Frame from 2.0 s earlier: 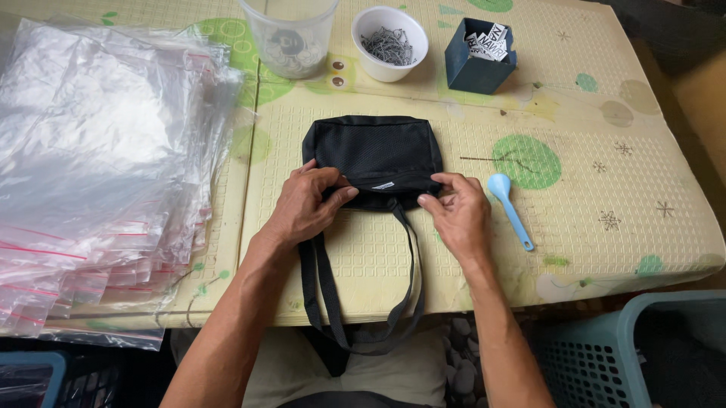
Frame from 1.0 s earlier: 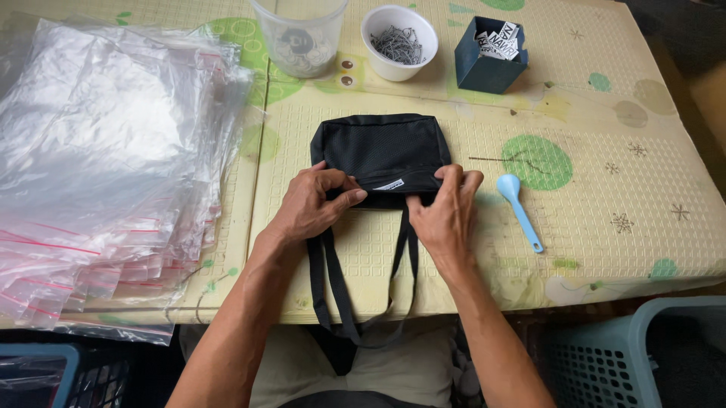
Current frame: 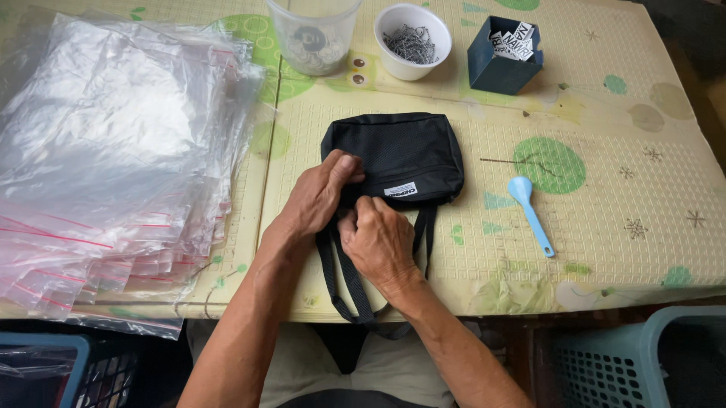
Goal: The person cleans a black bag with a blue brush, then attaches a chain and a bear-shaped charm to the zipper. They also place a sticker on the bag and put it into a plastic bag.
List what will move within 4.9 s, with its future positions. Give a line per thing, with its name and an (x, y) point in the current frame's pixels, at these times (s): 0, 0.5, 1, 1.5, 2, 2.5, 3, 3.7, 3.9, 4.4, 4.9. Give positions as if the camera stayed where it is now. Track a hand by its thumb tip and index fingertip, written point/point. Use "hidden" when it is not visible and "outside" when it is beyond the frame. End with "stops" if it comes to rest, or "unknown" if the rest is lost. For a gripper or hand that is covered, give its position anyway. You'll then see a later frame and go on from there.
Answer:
left hand: (356, 156)/(364, 160) (379, 201)/(371, 192) (375, 209)/(370, 202) (373, 209)/(365, 205) (374, 206)/(368, 204) (373, 204)/(367, 204) (375, 208)/(366, 205) (414, 210)/(411, 203) (413, 210)/(411, 206) (413, 202)/(414, 201) (418, 203)/(415, 197)
right hand: (352, 214)/(359, 218) (403, 234)/(433, 233) (436, 207)/(452, 211) (431, 212)/(471, 178) (379, 221)/(393, 224) (368, 216)/(384, 218) (412, 214)/(425, 218) (432, 224)/(439, 214) (445, 207)/(460, 206) (432, 206)/(465, 196) (457, 189)/(470, 168)

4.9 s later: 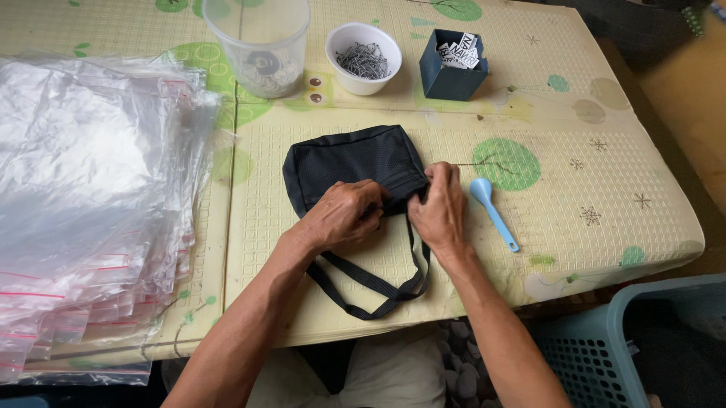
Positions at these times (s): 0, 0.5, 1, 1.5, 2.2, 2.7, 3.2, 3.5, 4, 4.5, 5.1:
left hand: (381, 213)/(377, 208) (378, 212)/(378, 210) (380, 217)/(376, 213) (381, 213)/(377, 209) (382, 211)/(376, 211) (394, 220)/(386, 217) (390, 216)/(385, 211) (393, 210)/(388, 208) (392, 215)/(384, 210) (384, 214)/(380, 208) (386, 210)/(388, 210)
right hand: (419, 195)/(429, 173) (395, 233)/(415, 225) (420, 180)/(431, 167) (407, 227)/(415, 229) (412, 222)/(419, 217) (417, 181)/(432, 173) (411, 229)/(426, 224) (415, 201)/(421, 200) (399, 233)/(401, 228) (398, 241)/(413, 222) (424, 190)/(423, 148)

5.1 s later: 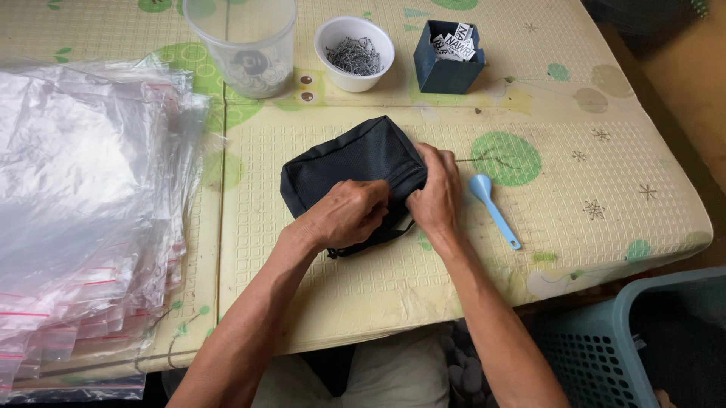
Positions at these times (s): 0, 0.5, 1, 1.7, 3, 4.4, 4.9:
left hand: (379, 212)/(381, 211) (383, 210)/(385, 205) (382, 210)/(382, 206) (381, 213)/(380, 210) (382, 208)/(382, 207) (380, 218)/(380, 216) (391, 207)/(405, 182)
right hand: (418, 189)/(416, 145) (410, 167)/(417, 168) (410, 207)/(426, 204) (405, 190)/(422, 166) (393, 206)/(407, 209) (418, 191)/(409, 156) (415, 194)/(421, 175)

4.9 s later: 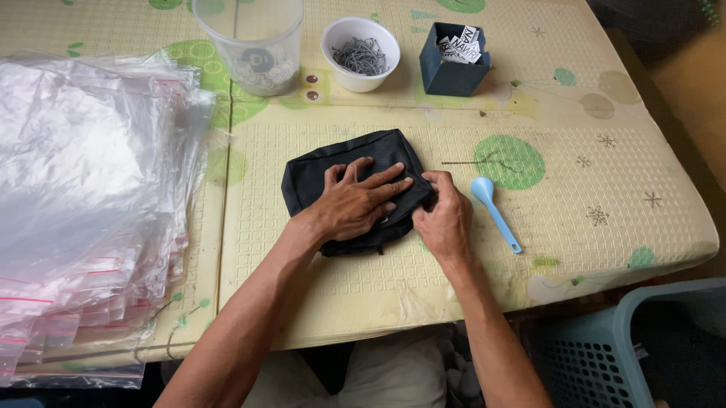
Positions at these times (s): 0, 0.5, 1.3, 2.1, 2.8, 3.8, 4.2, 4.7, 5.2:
left hand: (393, 208)/(408, 183) (398, 216)/(411, 182) (396, 213)/(411, 181) (392, 236)/(404, 198) (390, 222)/(394, 213) (385, 225)/(395, 220) (384, 225)/(387, 189) (378, 224)/(382, 180) (376, 218)/(365, 169)
right hand: (418, 196)/(424, 176) (376, 232)/(388, 234) (379, 247)/(387, 245) (417, 231)/(427, 221) (414, 206)/(422, 212) (421, 215)/(429, 220) (391, 204)/(395, 177) (379, 201)/(386, 174) (370, 197)/(389, 169)

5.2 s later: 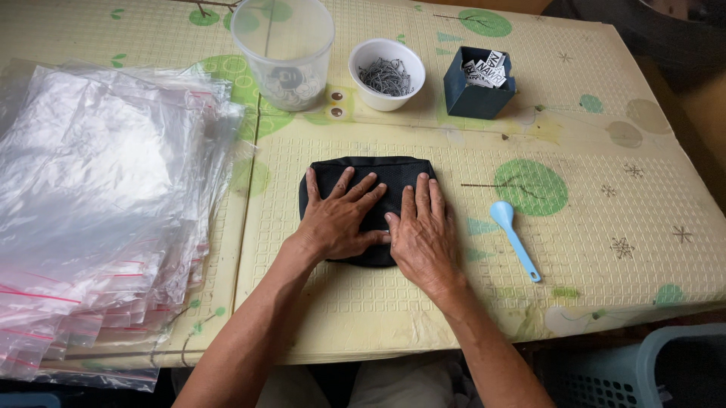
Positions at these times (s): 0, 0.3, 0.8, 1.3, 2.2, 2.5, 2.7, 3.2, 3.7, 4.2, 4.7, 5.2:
thin gray string loop: hidden hidden hidden hidden hidden hidden hidden hidden (393, 22) (397, 38) (373, 171) (380, 176)
white bowl of gray strings: (386, 75) (386, 75) (386, 75) (386, 75) (386, 75) (386, 75) (383, 73) (385, 55) stops
left hand: (393, 238)/(384, 187) (381, 223)/(384, 189) (351, 162)/(349, 157) (336, 164)/(333, 142) (333, 160)/(329, 140) (331, 159)/(328, 139) (331, 159)/(327, 138) (331, 157)/(329, 137) (331, 158)/(329, 138) (334, 142)/(328, 123) (377, 176)/(375, 164) (378, 168)/(375, 168)
right hand: (388, 217)/(409, 190) (387, 219)/(407, 193) (399, 187)/(408, 172) (403, 119)/(403, 111) (384, 71)/(380, 74) (388, 65)/(385, 69) (381, 63)/(386, 71) (385, 43)/(380, 45) (381, 17)/(382, 21) (423, 7)/(415, 12) (405, 147)/(404, 154) (388, 158)/(384, 159)

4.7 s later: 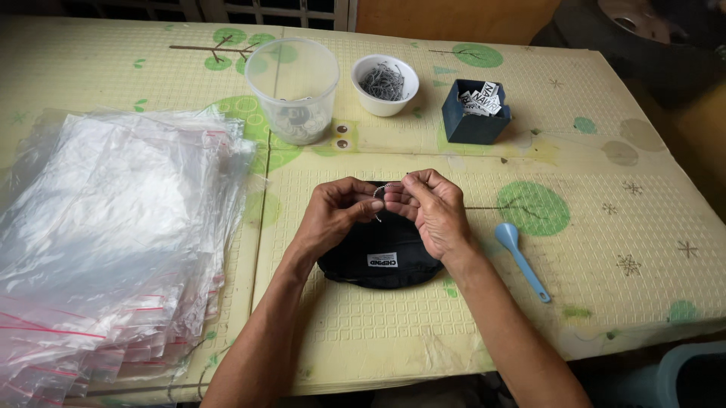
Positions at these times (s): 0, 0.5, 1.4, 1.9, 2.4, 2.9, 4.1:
thin gray string loop: (377, 199) (383, 204) (389, 216) (389, 230) (388, 202) (438, 225) (437, 268)
left hand: (381, 204)/(378, 193) (381, 197)/(378, 196) (377, 211)/(391, 201) (383, 210)/(383, 199) (387, 199)/(382, 191) (410, 256)/(411, 235) (417, 261)/(422, 246)
right hand: (406, 176)/(406, 183) (390, 188)/(387, 189) (389, 200)/(390, 202) (383, 214)/(388, 212) (380, 214)/(388, 197) (441, 223)/(439, 225) (442, 268)/(443, 273)

